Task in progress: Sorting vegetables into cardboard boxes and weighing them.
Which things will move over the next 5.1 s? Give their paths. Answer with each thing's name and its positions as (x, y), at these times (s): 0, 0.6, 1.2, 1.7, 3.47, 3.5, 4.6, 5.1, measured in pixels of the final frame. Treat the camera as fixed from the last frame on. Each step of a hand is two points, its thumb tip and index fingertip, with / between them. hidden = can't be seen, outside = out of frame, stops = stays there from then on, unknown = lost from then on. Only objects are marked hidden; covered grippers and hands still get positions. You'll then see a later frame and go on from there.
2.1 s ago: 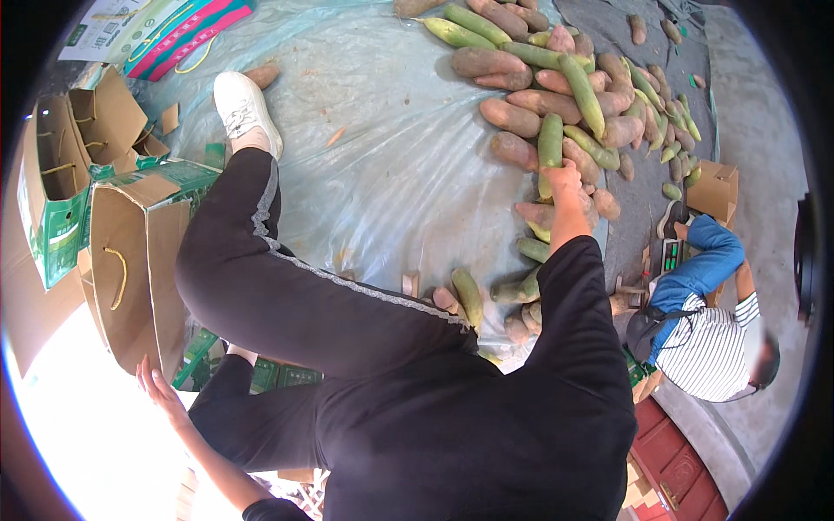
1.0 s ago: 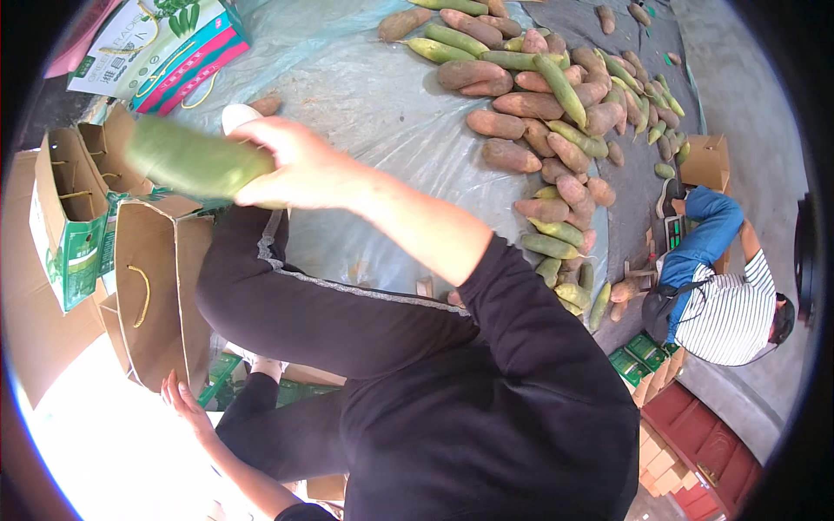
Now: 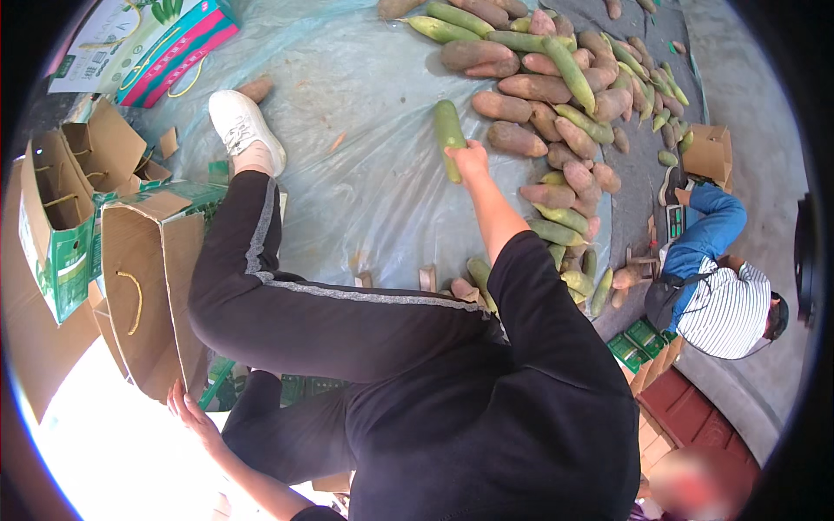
long green radish: (451, 139) (441, 176) (444, 188) (458, 190) (138, 342) (149, 338) hidden (166, 262)
right hand: (449, 152)/(464, 144) (440, 188)/(455, 175) (446, 201)/(449, 192) (460, 204)/(467, 194) (126, 333)/(120, 328) (128, 331)/(124, 327) (476, 283)/(486, 262) (477, 272)/(480, 256)

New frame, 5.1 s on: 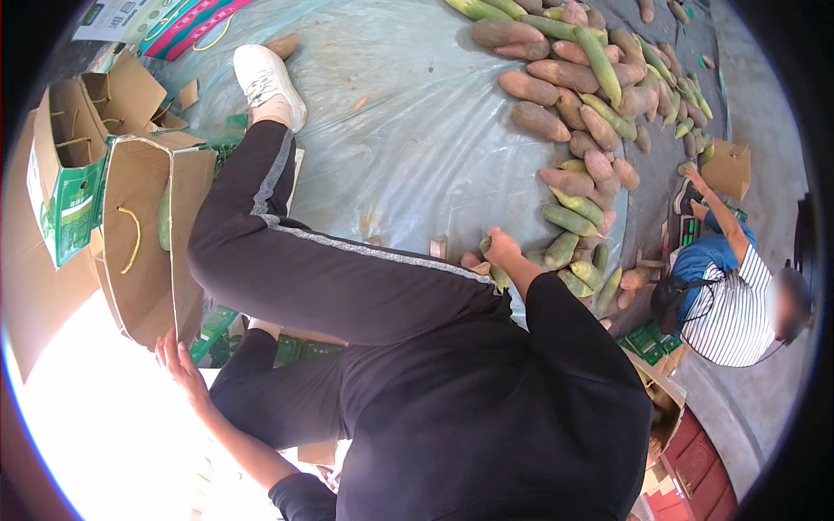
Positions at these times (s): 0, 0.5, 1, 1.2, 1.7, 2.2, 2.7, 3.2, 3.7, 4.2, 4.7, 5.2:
tapered yellow-green radish: (495, 262) (489, 232) (346, 87) (134, 100) (179, 212) stops
cardboard box of radishes: hidden hidden hidden hidden hidden hidden (290, 484) (290, 484) (290, 484) (290, 484) (317, 463) (414, 440)
left hand: (179, 343)/(171, 331) (176, 347)/(168, 336) (181, 350)/(171, 341) (178, 347)/(169, 339) (178, 346)/(167, 339) (179, 348)/(166, 339) (179, 345)/(166, 340) (167, 345)/(154, 340) (154, 378)/(140, 377) (328, 449)/(337, 454) (364, 416)/(363, 413) (458, 417)/(458, 415)
right hand: (488, 252)/(493, 236) (486, 218)/(489, 198) (391, 71)/(400, 19) (196, 26)/outside (251, 101)/(247, 83) (390, 154)/(385, 146) (384, 135)/(376, 129) (127, 113)/(127, 91) (181, 97)/(173, 72) (175, 94)/(169, 68) (187, 85)/(180, 59) unknown

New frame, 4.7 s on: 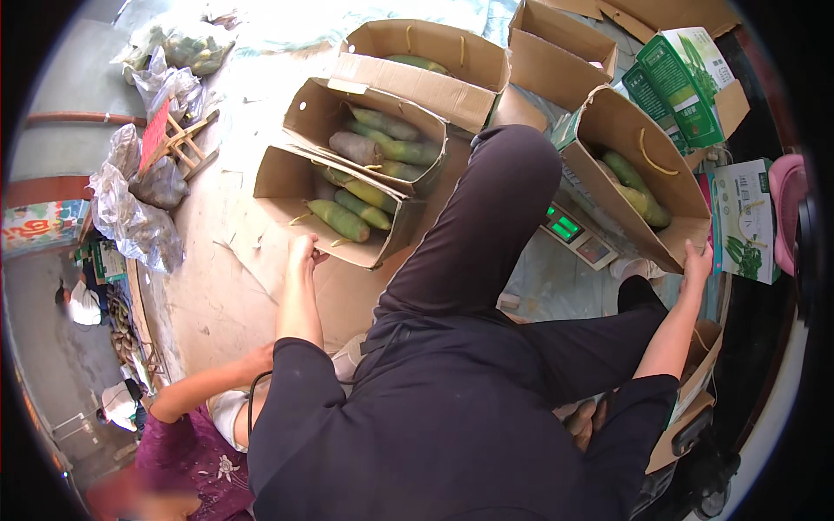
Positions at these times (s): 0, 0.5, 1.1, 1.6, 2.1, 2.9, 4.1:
cardboard box of radishes: (334, 208) (300, 310) (331, 315) (331, 315) hidden hidden hidden
cardboard box of radishes: (367, 134) (367, 134) (367, 134) (372, 139) (315, 258) (320, 308) (320, 308)
cardboard box of radishes: (424, 72) (424, 72) (424, 72) (424, 72) (424, 72) (424, 72) (350, 196)
left hand: (315, 236)/(318, 236) (288, 336)/(289, 334) (334, 188)/(338, 160) (346, 186)/(362, 185) (300, 303)/(310, 297) (307, 233)/(306, 229) (316, 233)/(326, 234)

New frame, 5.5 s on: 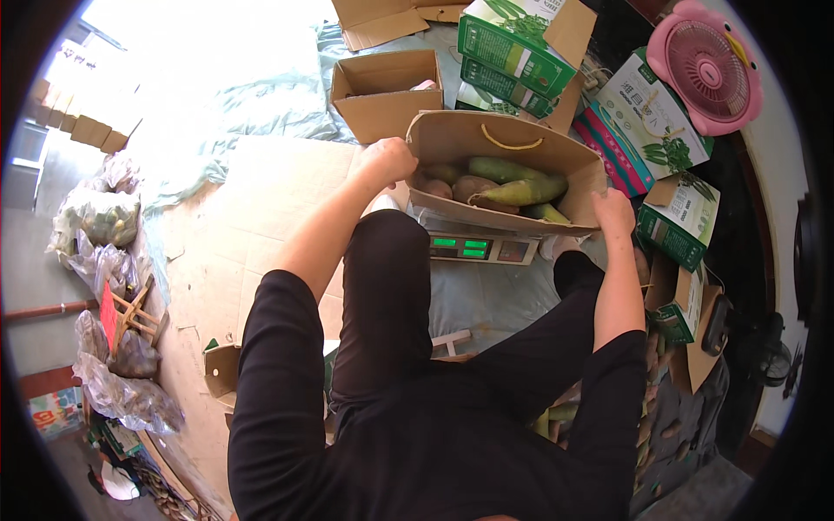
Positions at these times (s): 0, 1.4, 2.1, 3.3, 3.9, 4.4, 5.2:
cardboard produce box with yellow handles: (506, 173) (267, 328) (269, 320) (313, 340) stops
green and white cardboard box: hidden hidden hidden (719, 289) (723, 281) (718, 279) (715, 335)
left hand: (417, 161)/(398, 174) (212, 334)/(208, 333) (279, 294)/(271, 280) (441, 182)/(452, 164) (465, 191)/(473, 176) (463, 193)/(472, 177) (456, 197)/(461, 180)
right hand: (594, 192)/(606, 197) (309, 306)/(308, 297) (333, 247)/(331, 245) (622, 312)/(623, 308) (696, 295)/(697, 293) (691, 309)/(692, 312) (740, 329)/(748, 328)

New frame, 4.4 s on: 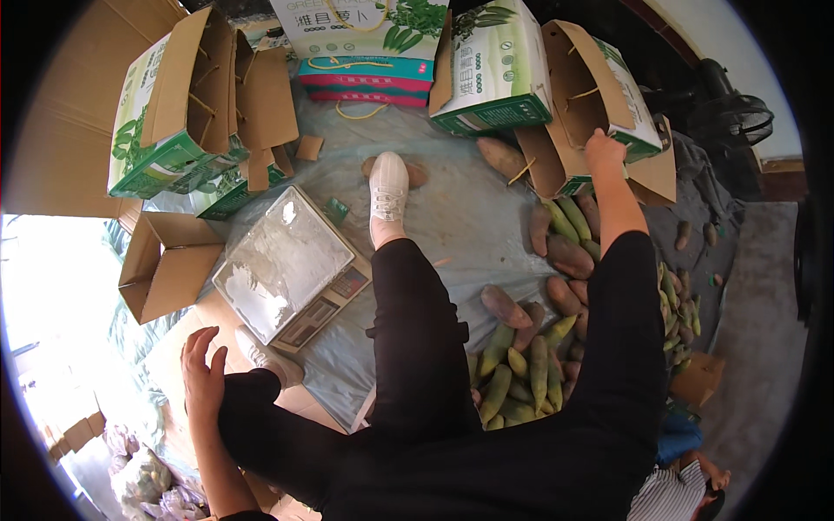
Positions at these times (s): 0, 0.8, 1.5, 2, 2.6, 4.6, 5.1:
green and white cardboard box: (599, 94) (633, 227) (194, 433) (177, 399) (241, 292) (223, 288) (237, 286)
left hand: (221, 353)/(215, 332) (212, 377)/(203, 359) (178, 388)/(110, 384) (201, 381)/(200, 372) (232, 342)/(226, 318) (205, 358)/(207, 354) (210, 359)/(211, 352)
right hand: (596, 149)/(599, 149) (679, 181)/(695, 173) unknown

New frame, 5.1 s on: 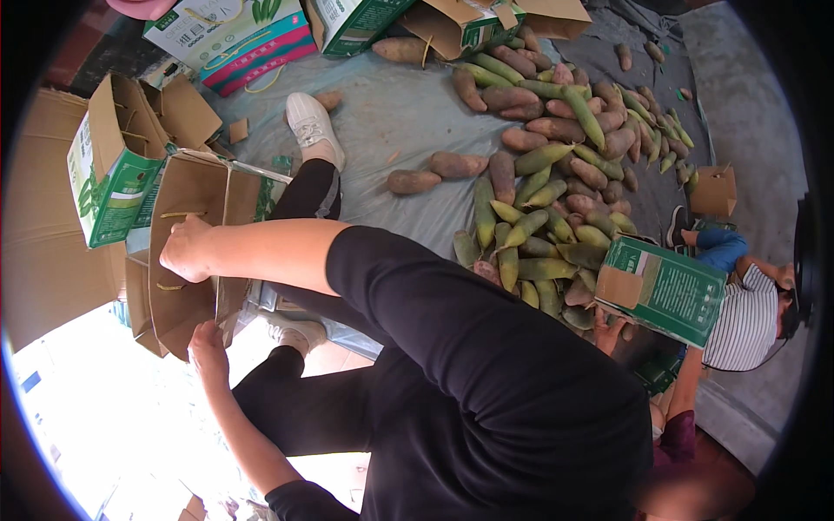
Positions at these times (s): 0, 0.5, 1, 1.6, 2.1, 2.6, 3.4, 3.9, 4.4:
green and white cardboard box: (208, 247) (199, 254) (201, 252) (201, 252) (198, 254) (187, 257) (192, 251) stops
brown sweet potato: (413, 181) (413, 181) (417, 177) (407, 171) (169, 201) hidden hidden hidden hidden
left hand: (216, 334)/(215, 328) (216, 338)/(213, 333) (213, 339)/(211, 335) (214, 338)/(211, 336) (215, 337)/(212, 335) (207, 345)/(192, 320) (384, 473)/(385, 456) (379, 448)/(375, 442) (345, 426)/(337, 420)
right hand: (190, 272)/(184, 268) (282, 195)/(272, 187) (398, 187)/(390, 169) (401, 191)/(406, 164) (155, 267)/(132, 204) (194, 237)/(184, 221) (389, 188)/(384, 174) (407, 191)/(402, 181) (444, 180)/(447, 163)

